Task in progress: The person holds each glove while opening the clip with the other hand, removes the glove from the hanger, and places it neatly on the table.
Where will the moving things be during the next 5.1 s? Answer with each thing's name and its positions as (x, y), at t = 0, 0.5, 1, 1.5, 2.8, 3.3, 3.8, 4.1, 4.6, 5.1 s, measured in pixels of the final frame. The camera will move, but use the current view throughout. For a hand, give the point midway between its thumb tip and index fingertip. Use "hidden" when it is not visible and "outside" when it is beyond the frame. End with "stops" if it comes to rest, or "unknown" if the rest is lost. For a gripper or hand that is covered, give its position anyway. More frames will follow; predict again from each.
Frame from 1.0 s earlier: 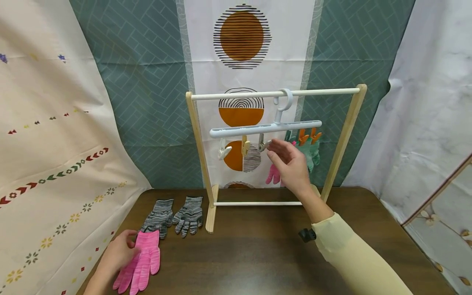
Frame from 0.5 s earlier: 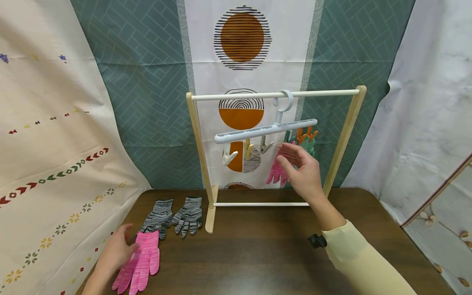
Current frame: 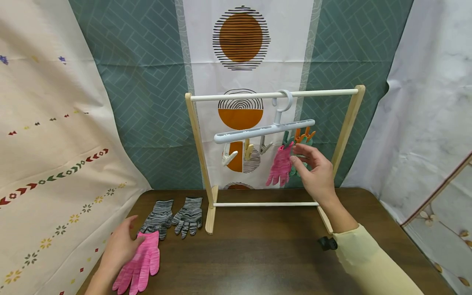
pale blue clip hanger: (270, 129) (270, 129) (270, 129) (270, 129) (269, 127) (269, 127) (270, 128) (272, 129) (281, 128) (284, 128)
pink knit glove: (281, 166) (281, 166) (281, 166) (281, 166) (281, 166) (274, 174) (273, 177) (277, 179) (284, 176) (287, 176)
left hand: (137, 226) (155, 214) (183, 204) (203, 202) (259, 169) (271, 161) (274, 163) (278, 164) (285, 162) (287, 162)
right hand: (292, 152) (299, 147) (292, 142) (285, 140) (283, 144) (283, 144) (283, 140) (285, 139) (291, 137) (295, 136)

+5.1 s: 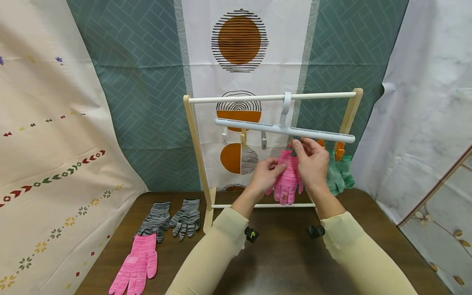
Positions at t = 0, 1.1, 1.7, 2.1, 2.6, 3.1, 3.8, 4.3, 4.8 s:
pink knit glove: (286, 177) (271, 187) (256, 194) (247, 199) (237, 202) (230, 206) (215, 214) (205, 221) (193, 235)
left hand: (285, 164) (268, 174) (251, 181) (242, 184) (231, 188) (224, 192) (209, 199) (199, 207) (189, 219)
right hand: (293, 138) (296, 138) (297, 138) (299, 139) (301, 140) (300, 145) (296, 155) (293, 165) (295, 170)

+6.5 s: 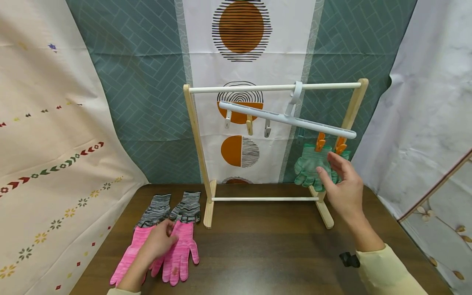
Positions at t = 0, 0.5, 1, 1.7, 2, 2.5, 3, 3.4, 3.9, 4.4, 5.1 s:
light green knit glove: (310, 166) (310, 166) (310, 166) (310, 166) (310, 166) (310, 166) (310, 166) (310, 166) (310, 166) (310, 166) (304, 182)
left hand: (173, 233) (172, 235) (170, 235) (170, 216) (172, 208) (179, 205) (201, 199) (225, 190) (250, 180) (278, 169) (299, 167)
right hand: (322, 161) (326, 152) (324, 147) (322, 144) (321, 143) (318, 142) (318, 141) (319, 140) (317, 141) (314, 142) (313, 141)

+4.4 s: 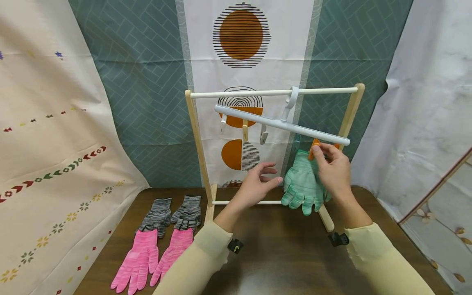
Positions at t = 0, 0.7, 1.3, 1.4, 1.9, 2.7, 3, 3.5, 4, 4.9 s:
pale blue clip hanger: (282, 125) (280, 124) (280, 125) (280, 125) (280, 125) (281, 125) (282, 125) (286, 125) (288, 125) (292, 125)
light green knit glove: (303, 183) (300, 183) (301, 185) (301, 184) (300, 187) (286, 195) (279, 199) (266, 204) (255, 210) (239, 221)
left hand: (277, 172) (298, 170) (299, 171) (299, 171) (297, 174) (284, 183) (276, 187) (263, 192) (252, 197) (234, 207)

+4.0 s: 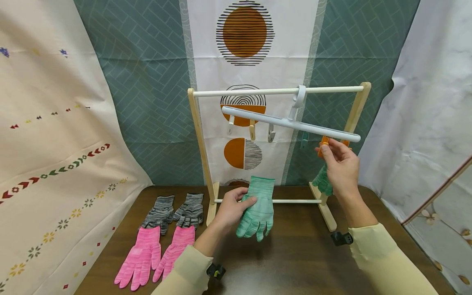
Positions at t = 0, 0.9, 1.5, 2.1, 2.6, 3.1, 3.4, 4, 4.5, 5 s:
light green knit glove: (257, 208) (241, 219) (234, 223) (229, 231) (227, 237) (226, 242) (226, 244) (226, 246) stops
left hand: (254, 196) (236, 206) (227, 210) (220, 216) (218, 223) (216, 227) (215, 228) (212, 229) (209, 224) (212, 219)
right hand: (322, 142) (324, 143) (323, 147) (327, 155) (328, 160) (336, 163) (342, 164) (361, 160) (368, 157) (367, 154)

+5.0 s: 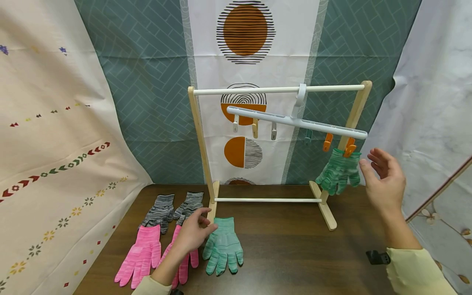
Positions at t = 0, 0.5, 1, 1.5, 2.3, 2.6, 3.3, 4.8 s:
pale blue clip hanger: (296, 122) (296, 122) (296, 122) (296, 122) (292, 122) (281, 121) (262, 123) (256, 123)
green knit glove: (339, 171) (339, 171) (339, 171) (339, 171) (339, 171) (339, 171) (339, 171) (301, 191)
left hand: (211, 218) (215, 217) (226, 211) (241, 203) (258, 199) (264, 196) (278, 182) (292, 175)
right hand: (368, 154) (360, 151) (352, 146) (348, 146) (340, 149) (330, 150) (312, 151) (304, 152)

